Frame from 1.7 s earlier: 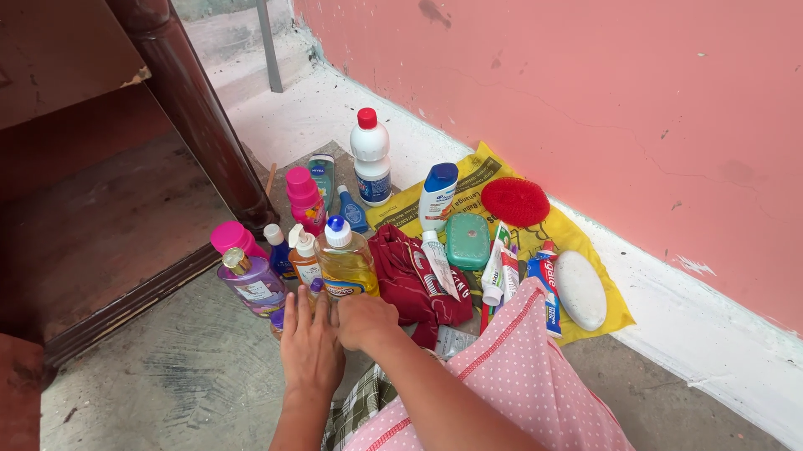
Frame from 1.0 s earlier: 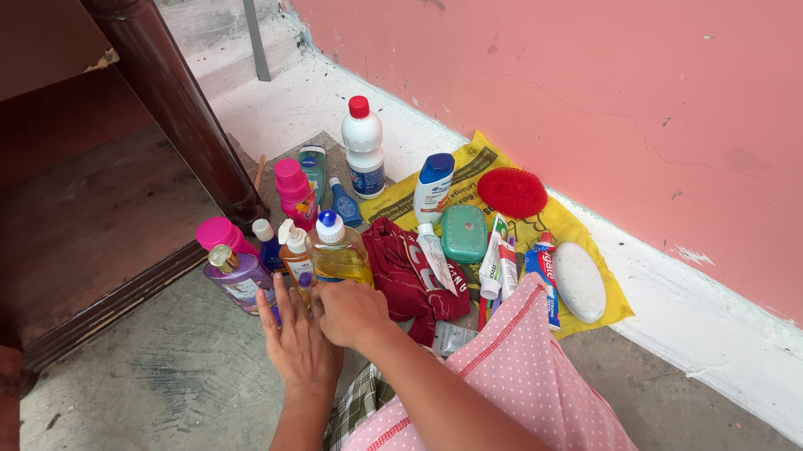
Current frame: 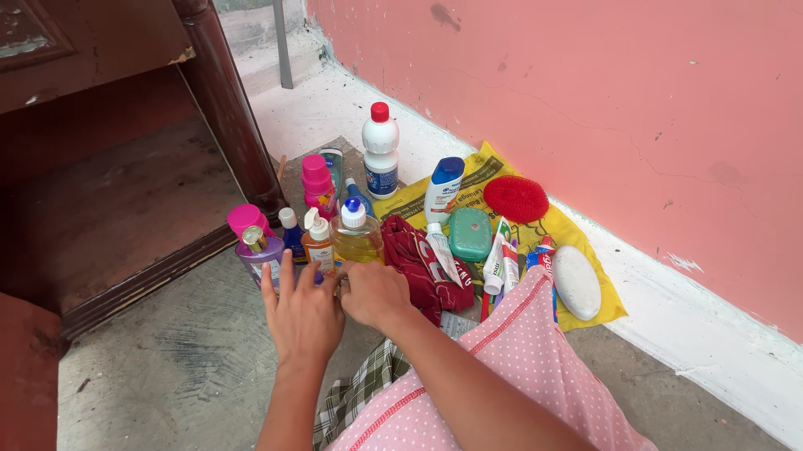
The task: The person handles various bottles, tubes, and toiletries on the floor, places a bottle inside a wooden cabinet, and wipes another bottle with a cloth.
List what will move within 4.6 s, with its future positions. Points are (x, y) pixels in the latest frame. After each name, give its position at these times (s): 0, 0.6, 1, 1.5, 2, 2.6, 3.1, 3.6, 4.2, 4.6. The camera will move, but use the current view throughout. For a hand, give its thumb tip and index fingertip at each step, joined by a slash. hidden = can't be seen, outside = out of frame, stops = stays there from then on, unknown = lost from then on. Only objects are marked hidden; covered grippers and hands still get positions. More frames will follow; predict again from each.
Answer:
yellow dish soap bottle with blue and white cap: (359, 243) (359, 243) (359, 243) (359, 243) (359, 243) (355, 247) (355, 244) (371, 239) (287, 270) (209, 334)
small orange bottle with purple cap: hidden (302, 303) (311, 297) (314, 289) stops
left hand: (331, 292)/(332, 277) (302, 310)/(298, 282) (309, 302)/(303, 276) (315, 296)/(300, 251) (319, 282)/(302, 239) (328, 289)/(314, 245) (333, 292)/(323, 250) (336, 289)/(316, 239) (290, 293)/(279, 227) (221, 351)/(193, 308)
right hand: (348, 287)/(343, 276) (349, 293)/(340, 280) (339, 298)/(328, 281) (336, 278)/(319, 253) (363, 266)/(380, 221) (347, 267)/(373, 234) (342, 247)/(372, 227) (354, 237)/(387, 229) (270, 269)/(304, 230) (204, 352)/(212, 292)

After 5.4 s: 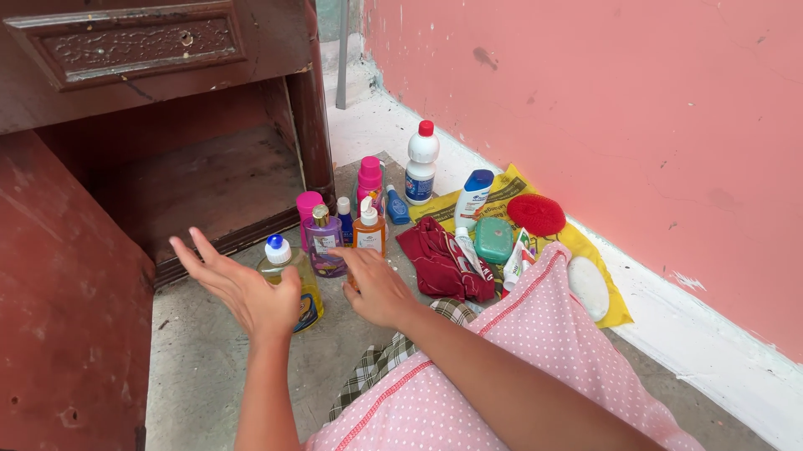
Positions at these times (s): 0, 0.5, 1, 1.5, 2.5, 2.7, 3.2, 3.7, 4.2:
dark red cloth with white lettering: (440, 262) (440, 262) (440, 262) (457, 253) (460, 257) (457, 260) (429, 251) (433, 242) (378, 251)
left hand: (287, 267)/(192, 231) (352, 241)/(353, 196) (420, 291)/(414, 235) (424, 285)/(419, 239) (451, 259)/(403, 197) (444, 260)/(423, 226) (408, 237)/(414, 206) (408, 252)/(411, 199) (379, 238)/(351, 192)
right hand: (348, 287)/(333, 250) (386, 245)/(384, 209) (409, 268)/(411, 248) (428, 286)/(447, 258) (442, 198)/(450, 195) (437, 214)/(430, 215) (439, 257)/(429, 223) (458, 199)/(453, 164) (412, 223)/(386, 163)

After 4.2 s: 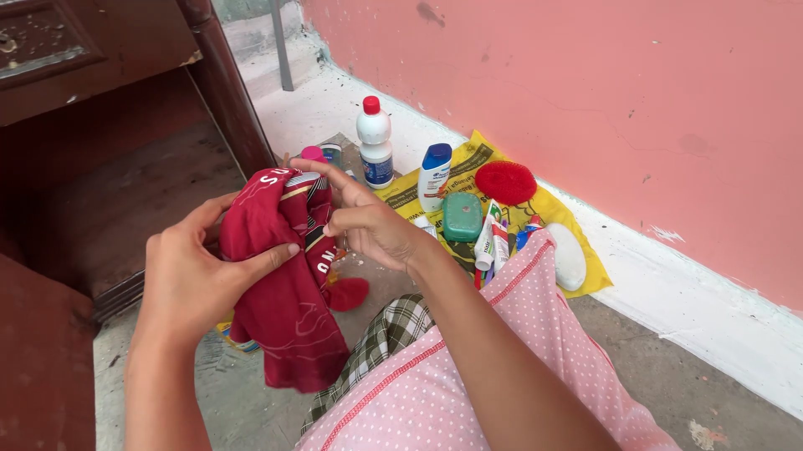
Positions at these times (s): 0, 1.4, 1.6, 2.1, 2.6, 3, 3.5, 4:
yellow dish soap bottle with blue and white cap: (232, 336) (200, 307) (193, 310) (143, 319) (149, 325) (115, 321) (164, 332) (161, 342)
dark red cloth with white lettering: (284, 269) (262, 324) (259, 328) (194, 332) (257, 363) (183, 333) (233, 361) (231, 360)
left hand: (289, 251)/(252, 200) (224, 302)/(185, 267) (215, 307)/(181, 281) (163, 320)/(139, 288) (173, 285)/(141, 295) (123, 284)/(125, 286) (169, 283)/(123, 314) (165, 313)/(161, 300)
right hand: (327, 228)/(291, 159) (260, 280)/(284, 224) (255, 289)/(279, 234) (188, 284)/(187, 218) (257, 332)/(260, 280) (180, 293)/(195, 237) (229, 313)/(236, 274) (224, 331)/(222, 275)

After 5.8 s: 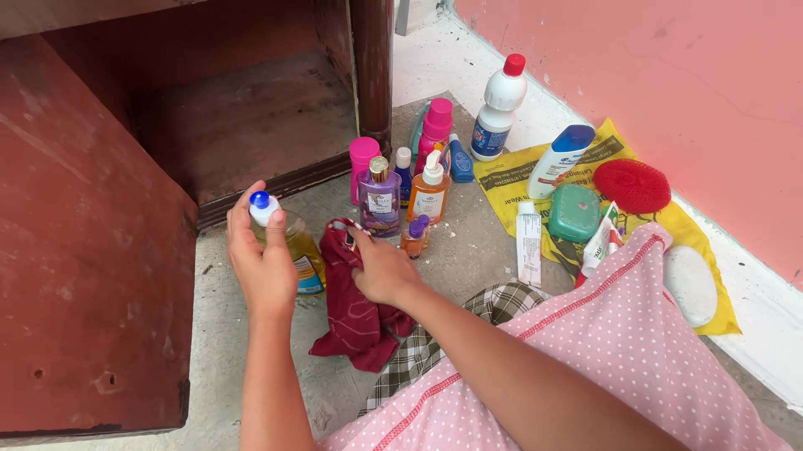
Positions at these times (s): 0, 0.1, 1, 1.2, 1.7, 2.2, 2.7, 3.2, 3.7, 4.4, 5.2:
yellow dish soap bottle with blue and white cap: (295, 251) (295, 251) (293, 246) (299, 239) (292, 238) (282, 234) (277, 235) (301, 232) (296, 239) (279, 234) (268, 232)
dark red cloth with white lettering: (353, 303) (350, 288) (351, 288) (350, 256) (349, 304) (349, 293) (333, 285) (351, 258) (350, 286) (337, 281) (333, 293)
left hand: (279, 210)/(262, 186) (274, 209)/(256, 189) (301, 214)/(271, 203) (294, 218)/(279, 194) (266, 216)/(257, 191) (301, 211)/(255, 209) (280, 214)/(250, 191) (316, 220)/(293, 187) (298, 211)/(263, 186) (283, 215)/(262, 186) (288, 206)/(249, 205)
right hand: (356, 274)/(354, 225) (350, 251)/(355, 199) (351, 243)/(353, 191) (350, 199)/(357, 133) (359, 279)/(335, 232) (355, 260)/(345, 211) (338, 262)/(324, 202) (355, 209)/(368, 145) (353, 258)/(339, 202) (329, 251)/(305, 185) (325, 267)/(314, 204)

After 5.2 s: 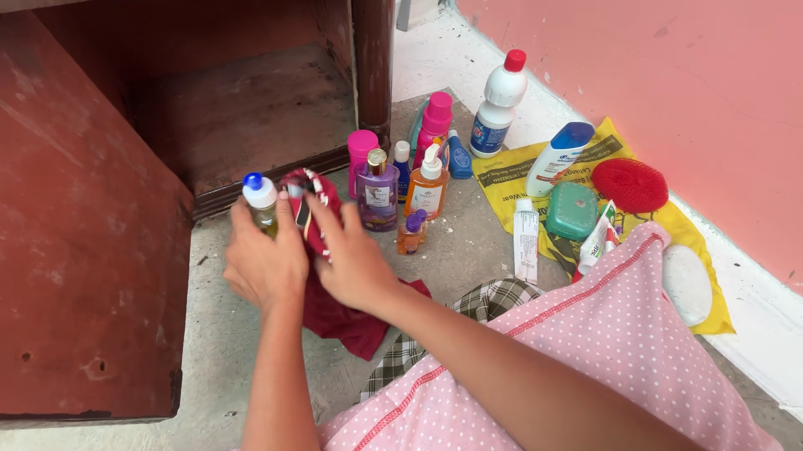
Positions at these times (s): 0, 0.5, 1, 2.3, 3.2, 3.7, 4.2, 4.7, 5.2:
yellow dish soap bottle with blue and white cap: (266, 223) (291, 238) (288, 232) (285, 252) (286, 240) (286, 237) (281, 245) (285, 237) (286, 233)
dark red cloth with white lettering: (330, 286) (356, 275) (335, 274) (345, 263) (335, 284) (341, 288) (347, 307) (347, 299) (336, 276)
left hand: (287, 197)/(248, 196) (272, 207)/(261, 196) (269, 208)/(266, 190) (280, 205)/(238, 222) (312, 214)/(282, 206) (323, 252)/(291, 246) (312, 255)/(279, 247) (316, 251)/(278, 244) (306, 254)/(271, 236)
right hand: (323, 259)/(312, 196) (363, 232)/(343, 172) (344, 257)/(321, 199) (343, 224)/(337, 161) (335, 267)/(331, 203) (351, 269)/(340, 200) (367, 301)/(332, 255) (362, 277)/(330, 243) (356, 250)/(329, 202)

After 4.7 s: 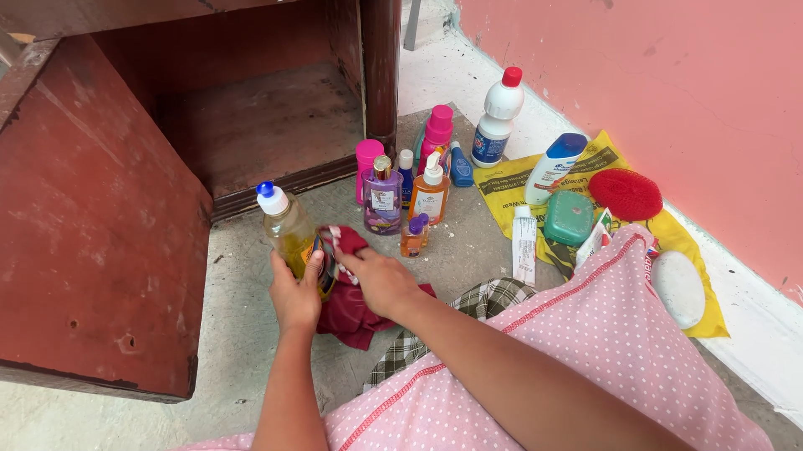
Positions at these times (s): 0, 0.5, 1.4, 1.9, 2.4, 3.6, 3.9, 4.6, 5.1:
yellow dish soap bottle with blue and white cap: (292, 239) (293, 236) (296, 239) (295, 234) (298, 237) (317, 198) (313, 199) (265, 134) (266, 108)
dark red cloth with white lettering: (349, 298) (338, 273) (344, 299) (338, 278) (352, 299) (370, 299) stops
left hand: (321, 252)/(286, 246) (312, 256)/(280, 239) (310, 256)/(286, 236) (310, 257)/(283, 234) (312, 256)/(283, 235) (308, 223)/(286, 191) (301, 220)/(285, 189) (259, 159)/(232, 133) (260, 126)/(241, 104)
right hand: (364, 278)/(335, 246) (358, 250)/(334, 205) (364, 294)/(337, 267) (348, 240)/(340, 191) (354, 315)/(341, 281) (325, 221)/(341, 186) (325, 217)/(341, 187) (283, 149)/(292, 118) (281, 121)/(289, 96)

